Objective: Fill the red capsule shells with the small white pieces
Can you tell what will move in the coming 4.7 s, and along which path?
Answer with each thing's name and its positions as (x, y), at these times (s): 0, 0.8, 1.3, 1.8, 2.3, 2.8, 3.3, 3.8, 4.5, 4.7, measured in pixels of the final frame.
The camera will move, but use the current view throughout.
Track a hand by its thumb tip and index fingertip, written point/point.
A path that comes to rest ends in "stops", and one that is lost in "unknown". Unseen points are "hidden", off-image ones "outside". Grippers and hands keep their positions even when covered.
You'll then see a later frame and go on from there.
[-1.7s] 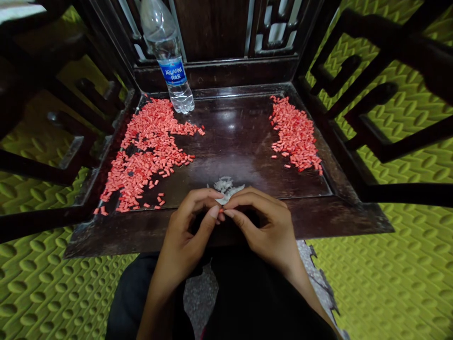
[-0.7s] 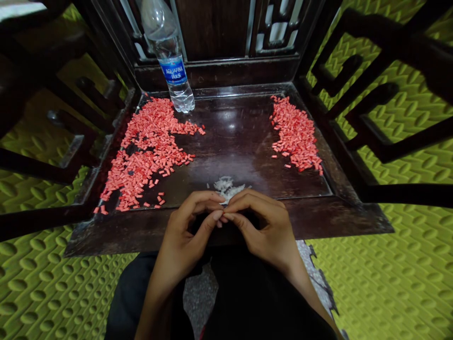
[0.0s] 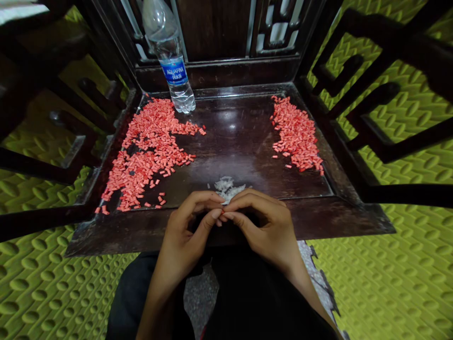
red capsule shell: (223, 213) (223, 213) (237, 197) hidden hidden hidden hidden hidden hidden hidden
left hand: (222, 208)/(223, 203) (222, 205)/(219, 200) (209, 201)/(211, 200) (157, 200)/(158, 195) (162, 200)/(160, 206) (166, 198)/(163, 204) (225, 207)/(220, 205) (223, 205)/(226, 206) (227, 205)/(228, 199) (228, 206)/(230, 201)
right hand: (224, 210)/(222, 218) (225, 209)/(220, 216) (240, 194)/(240, 197) (291, 162)/(290, 152) (243, 207)/(239, 205) (247, 203)/(247, 211) (257, 194)/(247, 201) (237, 201)/(223, 195) (233, 207)/(238, 204) (235, 206)/(239, 205)

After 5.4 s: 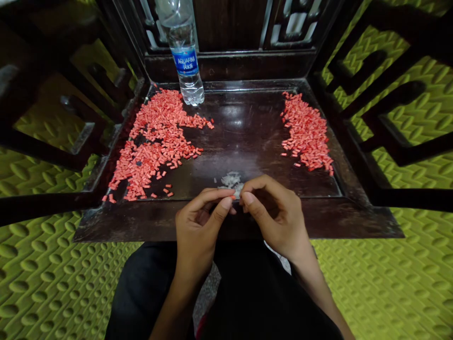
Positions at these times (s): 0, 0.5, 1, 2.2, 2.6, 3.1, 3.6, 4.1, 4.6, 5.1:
red capsule shell: (233, 198) (234, 199) (236, 201) (233, 202) (236, 199) (254, 178) hidden hidden hidden hidden
left hand: (233, 199)/(234, 193) (231, 200)/(232, 193) (235, 200)/(236, 194) (232, 203)/(232, 196) (236, 201)/(238, 196) (210, 194)/(207, 184) (172, 186)/(170, 190) (169, 188)/(166, 196) (160, 190)/(164, 195) (157, 192)/(165, 197)
right hand: (242, 194)/(241, 203) (238, 200)/(240, 201) (240, 202)/(241, 208) (233, 205)/(234, 207) (237, 199)/(237, 202) (260, 178)/(260, 180) (284, 172)/(278, 165) (273, 176)/(263, 170) (275, 176)/(265, 176) (255, 186)/(251, 182)

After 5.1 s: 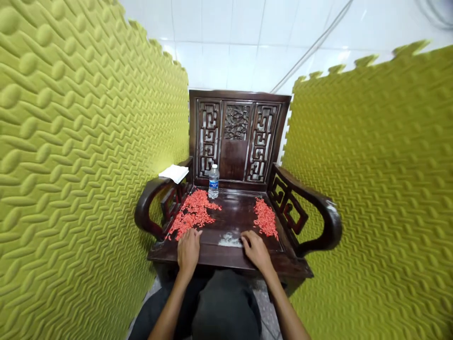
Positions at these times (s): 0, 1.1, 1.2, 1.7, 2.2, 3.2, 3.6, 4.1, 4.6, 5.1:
left hand: (198, 233)/(199, 238) (218, 232)/(216, 227) (220, 233)/(219, 227) (228, 239)/(228, 238) (228, 237)/(228, 240) unknown
right hand: (241, 239)/(240, 238) (233, 240)/(233, 235) (234, 238)/(234, 233) (235, 237)/(236, 233) (236, 235)/(237, 233) (237, 234)/(237, 231) (231, 234)/(230, 232) (231, 236)/(231, 236) stops

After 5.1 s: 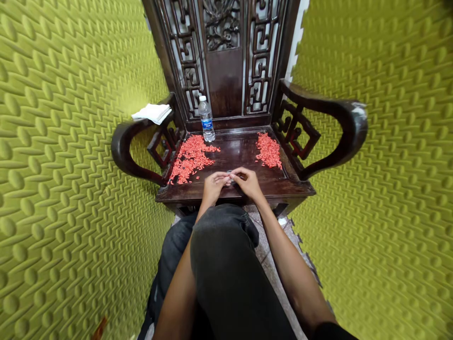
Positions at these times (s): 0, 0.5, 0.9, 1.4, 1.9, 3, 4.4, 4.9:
left hand: (232, 178)/(228, 177) (232, 178)/(228, 177) (233, 179)/(227, 178) (232, 177)/(227, 178) (233, 179)/(228, 179) (220, 174)/(219, 175) (213, 170)/(214, 171) (220, 170)/(221, 170)

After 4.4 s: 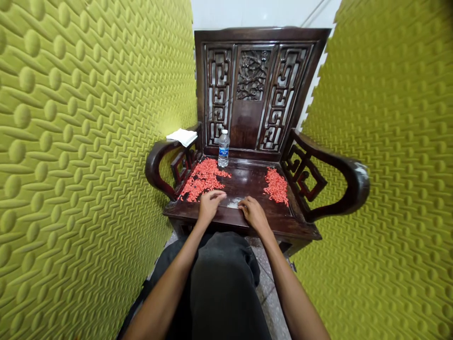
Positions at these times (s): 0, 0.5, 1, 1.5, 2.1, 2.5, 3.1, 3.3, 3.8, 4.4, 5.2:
left hand: (224, 194)/(224, 195) (231, 195)/(231, 195) (231, 194)/(231, 196) (232, 195)/(231, 196) (234, 197)/(232, 199) (234, 198)/(234, 199) (234, 199)/(234, 199) (235, 199)/(234, 199) (234, 196)/(231, 199) (235, 199)/(233, 198) (236, 200)/(234, 199)
right hand: (237, 206)/(238, 204) (237, 207)/(239, 205) (237, 206)/(239, 204) (242, 201)/(244, 199) (244, 200)/(246, 200) (244, 200)/(246, 201) (243, 201)/(245, 201) (242, 202)/(244, 201) (242, 202)/(243, 201) (240, 199)/(240, 198) (235, 198)/(239, 202)

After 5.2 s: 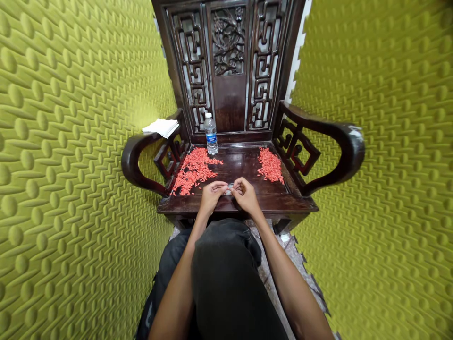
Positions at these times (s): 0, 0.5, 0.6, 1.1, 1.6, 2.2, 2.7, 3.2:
white paper tissue: (161, 127) (161, 127) (161, 127) (161, 127) (161, 127) (161, 127) (157, 123) (220, 216)
left hand: (230, 187)/(227, 186) (229, 186)/(227, 187) (229, 186)/(227, 186) (229, 186)/(227, 187) (231, 188)/(228, 188) (228, 184)/(226, 187) (229, 184)/(226, 188) (219, 182)/(216, 182)
right hand: (228, 186)/(233, 188) (228, 185)/(229, 188) (228, 185)/(229, 188) (228, 186)/(229, 188) (228, 187)/(229, 188) (221, 169)/(223, 173) (157, 125)/(160, 132) (227, 197)/(228, 194)

